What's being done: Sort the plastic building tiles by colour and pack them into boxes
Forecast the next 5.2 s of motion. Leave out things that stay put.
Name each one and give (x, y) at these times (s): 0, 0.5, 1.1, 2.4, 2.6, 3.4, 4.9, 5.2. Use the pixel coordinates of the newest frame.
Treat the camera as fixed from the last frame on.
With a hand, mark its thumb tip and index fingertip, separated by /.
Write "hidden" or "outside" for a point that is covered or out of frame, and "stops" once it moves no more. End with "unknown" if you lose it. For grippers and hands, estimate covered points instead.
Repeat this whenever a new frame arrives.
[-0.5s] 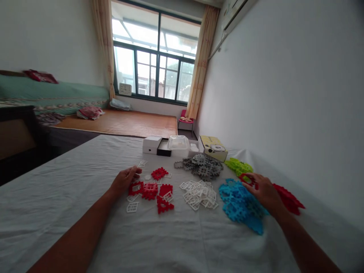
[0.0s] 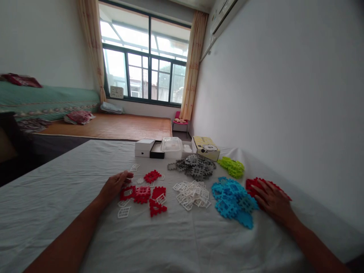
red plastic tile: (159, 193) (159, 193) (159, 193) (170, 194) (191, 196) hidden hidden hidden

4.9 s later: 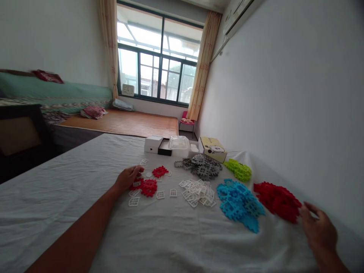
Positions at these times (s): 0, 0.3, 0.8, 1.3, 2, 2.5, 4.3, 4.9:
red plastic tile: hidden hidden hidden hidden (223, 185) (281, 191) hidden hidden
right hand: (301, 206)/(300, 200) (199, 194)/(197, 187) (153, 186)/(148, 184) (158, 193)/(155, 183) (223, 191)/(223, 183) (277, 187)/(278, 184) unknown

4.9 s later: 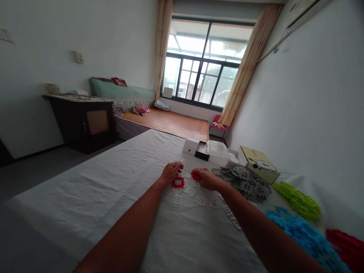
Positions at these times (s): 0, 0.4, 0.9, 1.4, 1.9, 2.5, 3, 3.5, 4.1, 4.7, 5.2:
red square window tile: (196, 175) (226, 193) hidden hidden hidden hidden hidden hidden hidden hidden hidden
red triangular tile: hidden (200, 172) (200, 172) (200, 172) (197, 173) (286, 213) outside outside outside outside outside
red square frame tile: (178, 183) (178, 183) (178, 183) (178, 183) (178, 183) (178, 183) (178, 183) (178, 183) (177, 182) (317, 216) hidden
right hand: (201, 180)/(193, 171) (228, 201)/(225, 185) outside (347, 218)/(338, 206) (199, 176)/(197, 171) (287, 219)/(282, 208) outside outside (178, 186)/(177, 176) (323, 222)/(315, 214) outside

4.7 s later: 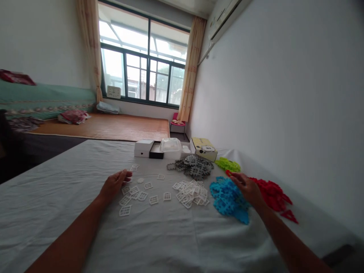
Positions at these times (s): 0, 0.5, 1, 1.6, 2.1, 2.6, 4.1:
white window tile: (167, 196) (167, 196) (167, 199) (176, 187) hidden hidden hidden
white window tile: (154, 200) (154, 200) (154, 200) (154, 200) (154, 200) (162, 203) hidden
left hand: (128, 171)/(131, 175) (128, 171)/(130, 176) (128, 172)/(132, 178) (130, 173)/(134, 179) (130, 174)/(134, 180) (129, 174)/(134, 180) (119, 170)/(127, 174)
right hand: (233, 179)/(232, 176) (260, 172)/(260, 173) (164, 199)/(161, 194) (175, 184)/(173, 184) (161, 185)/(165, 189) (164, 206)/(160, 202) (154, 190)/(152, 189)

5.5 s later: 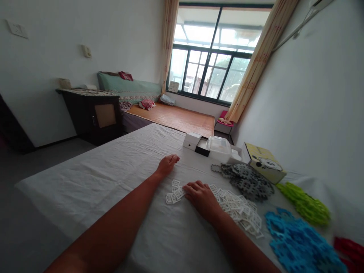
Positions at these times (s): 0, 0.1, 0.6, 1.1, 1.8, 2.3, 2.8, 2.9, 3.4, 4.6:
white window tile: (179, 193) (179, 193) (179, 193) (179, 193) (179, 193) (185, 199) (220, 192) (224, 194) hidden hidden
white window tile: (176, 184) (176, 184) (176, 184) (176, 184) (176, 184) (176, 184) (176, 184) (176, 184) (176, 184) (186, 192)
right hand: (186, 196)/(182, 190) (187, 196)/(183, 193) (212, 188)/(209, 188) (194, 195)/(189, 189) (204, 191)/(202, 191) (186, 204)/(185, 197) (214, 190)/(210, 192) (217, 188)/(214, 192) (184, 203)/(180, 197) (187, 200)/(184, 195)

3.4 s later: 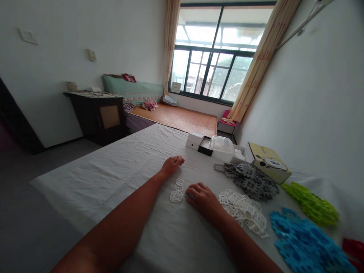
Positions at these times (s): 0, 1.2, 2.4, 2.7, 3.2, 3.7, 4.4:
white window tile: (180, 183) (190, 190) hidden hidden hidden hidden hidden
white window tile: (179, 188) (179, 188) (190, 195) (219, 194) hidden hidden hidden
white window tile: (179, 196) (179, 196) (179, 196) (179, 196) (178, 197) (219, 191) hidden
right hand: (188, 200)/(184, 195) (191, 198)/(187, 193) (191, 199)/(187, 198) (214, 189)/(212, 192) (180, 206)/(174, 199) (219, 188)/(216, 192) (188, 200)/(177, 197)

